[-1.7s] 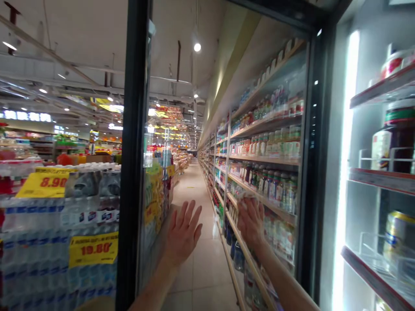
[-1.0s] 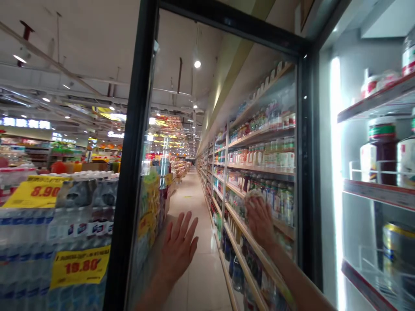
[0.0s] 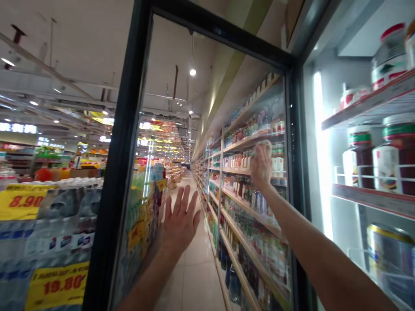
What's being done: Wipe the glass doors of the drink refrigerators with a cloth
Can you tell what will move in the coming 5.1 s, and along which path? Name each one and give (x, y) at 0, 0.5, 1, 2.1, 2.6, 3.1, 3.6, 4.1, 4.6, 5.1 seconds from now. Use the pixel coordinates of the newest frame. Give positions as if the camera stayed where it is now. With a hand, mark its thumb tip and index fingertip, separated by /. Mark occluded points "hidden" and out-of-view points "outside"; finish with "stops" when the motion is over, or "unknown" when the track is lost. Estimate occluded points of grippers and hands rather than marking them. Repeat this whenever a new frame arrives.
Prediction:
white cloth: (263, 149) (218, 163) (255, 165) (261, 196) (239, 211) (273, 211) (252, 224) (271, 213) (224, 244) (273, 239)
left hand: (199, 209)/(198, 191) (198, 210)/(197, 192) (198, 210)/(197, 192) (198, 210)/(196, 193) (197, 211)/(197, 194) (211, 236)/(211, 218) (209, 236)/(211, 218) (209, 236)/(211, 216) (208, 235)/(210, 217) (207, 236)/(209, 219)
right hand: (255, 161)/(258, 148) (228, 173)/(222, 161) (240, 180)/(241, 163) (248, 211)/(253, 196) (235, 224)/(232, 210) (256, 225)/(263, 210) (251, 235)/(248, 220) (257, 231)/(260, 213) (227, 256)/(219, 241) (257, 252)/(264, 237)

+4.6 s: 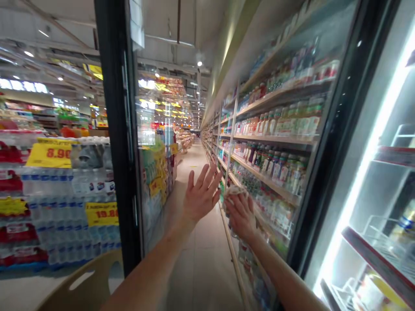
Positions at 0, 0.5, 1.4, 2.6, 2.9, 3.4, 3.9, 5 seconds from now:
white cloth: (235, 198) (286, 198) (298, 224) (279, 184) (265, 181) (236, 181) (226, 138) (202, 155)
black-framed glass refrigerator door: (222, 173) (225, 177) (222, 175) (224, 173) (223, 174) (231, 173) (230, 170) (227, 176)
left hand: (220, 189)/(222, 173) (218, 189)/(222, 175) (219, 189)/(222, 174) (219, 189)/(222, 174) (219, 189)/(222, 175) (226, 196)/(227, 176) (226, 149)/(230, 129) (198, 165)/(211, 150)
right hand: (236, 207)/(230, 195) (265, 207)/(276, 195) (281, 221)/(293, 212) (258, 194)/(267, 181) (252, 194)/(255, 179) (241, 193)/(243, 171) (264, 178)/(272, 159) (250, 178)/(252, 162)

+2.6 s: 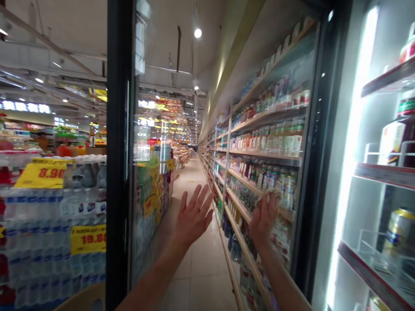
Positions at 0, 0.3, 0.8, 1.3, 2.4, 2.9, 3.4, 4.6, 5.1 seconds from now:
white cloth: (270, 201) (257, 199) (227, 201) (215, 160) (194, 176) (178, 165) (201, 194) (208, 179) (217, 193)
left hand: (212, 209)/(215, 194) (212, 209)/(214, 194) (219, 216)/(218, 196) (216, 171)/(219, 152) (190, 186)/(202, 171) (177, 181)/(185, 163) (196, 200)/(210, 187) (206, 203)/(214, 186) (216, 196)/(227, 182)
right hand: (252, 213)/(258, 199) (245, 213)/(247, 198) (233, 213)/(234, 190) (254, 197)/(260, 177) (242, 197)/(242, 181) stops

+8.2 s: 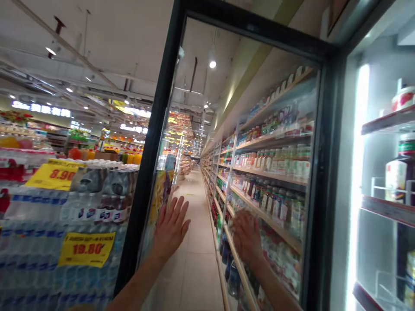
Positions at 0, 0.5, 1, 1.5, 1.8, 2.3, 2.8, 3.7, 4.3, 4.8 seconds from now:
white cloth: (243, 221) (271, 219) (232, 221) (229, 215) (281, 193) (285, 164) (283, 150) (226, 154) (229, 144) (217, 126)
black-framed glass refrigerator door: (228, 211) (228, 211) (229, 210) (230, 213) (232, 214) (228, 204) (230, 203) (233, 201) (237, 202) (237, 201)
right hand: (238, 233)/(232, 219) (258, 228)/(260, 213) (227, 235)/(220, 222) (222, 229)/(218, 213) (264, 195)/(273, 182) (270, 164)/(278, 153) (266, 150)/(270, 140) (245, 156)/(245, 138) (259, 163)/(265, 147) (258, 164)/(264, 148)

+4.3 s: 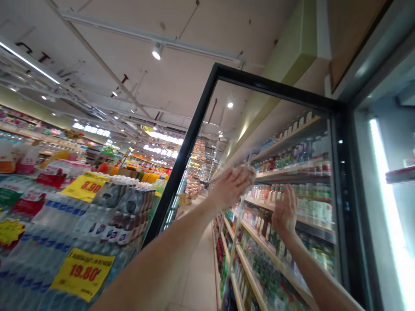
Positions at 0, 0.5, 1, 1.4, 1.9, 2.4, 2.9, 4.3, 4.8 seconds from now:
white cloth: (245, 178) (235, 161) (227, 162) (213, 173) (239, 197) (222, 160) (246, 193) (242, 185) (254, 188)
black-framed glass refrigerator door: (253, 242) (253, 241) (252, 237) (249, 238) (248, 245) (247, 247) (246, 246) (244, 244) (245, 241)
left hand: (244, 192)/(252, 180) (244, 182)/(245, 168) (237, 182)/(238, 168) (221, 190)/(223, 175) (232, 210)/(242, 198) (232, 183)/(232, 168) (246, 211)/(252, 196) (225, 201)/(227, 182) (225, 201)/(227, 182)
right hand: (276, 200)/(281, 184) (274, 201)/(280, 185) (276, 201)/(282, 185) (274, 201)/(277, 186) (274, 201)/(277, 186) (277, 200)/(281, 185) (277, 201)/(280, 186) (239, 191)/(237, 177) (249, 191)/(247, 178)

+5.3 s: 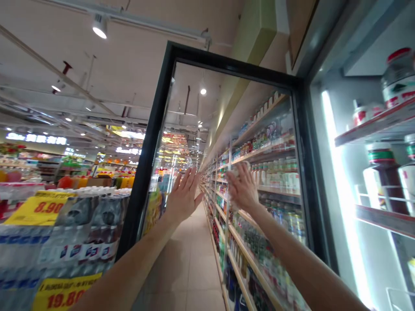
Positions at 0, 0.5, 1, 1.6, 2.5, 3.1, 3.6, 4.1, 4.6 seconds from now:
white cloth: (237, 176) (237, 179) (225, 185) (262, 190) (260, 192) (284, 190) (251, 178) (234, 192) (239, 196)
left hand: (202, 192)/(201, 172) (201, 192)/(200, 173) (202, 192)/(200, 173) (202, 192)/(200, 173) (207, 200)/(205, 180) stops
right hand: (235, 184)/(230, 172) (235, 188)/(232, 175) (227, 195)/(220, 184) (255, 194)/(253, 182) (253, 200)/(249, 187) (269, 189)/(272, 177) (241, 185)/(242, 172) (229, 203)/(226, 189) (233, 207)/(230, 193)

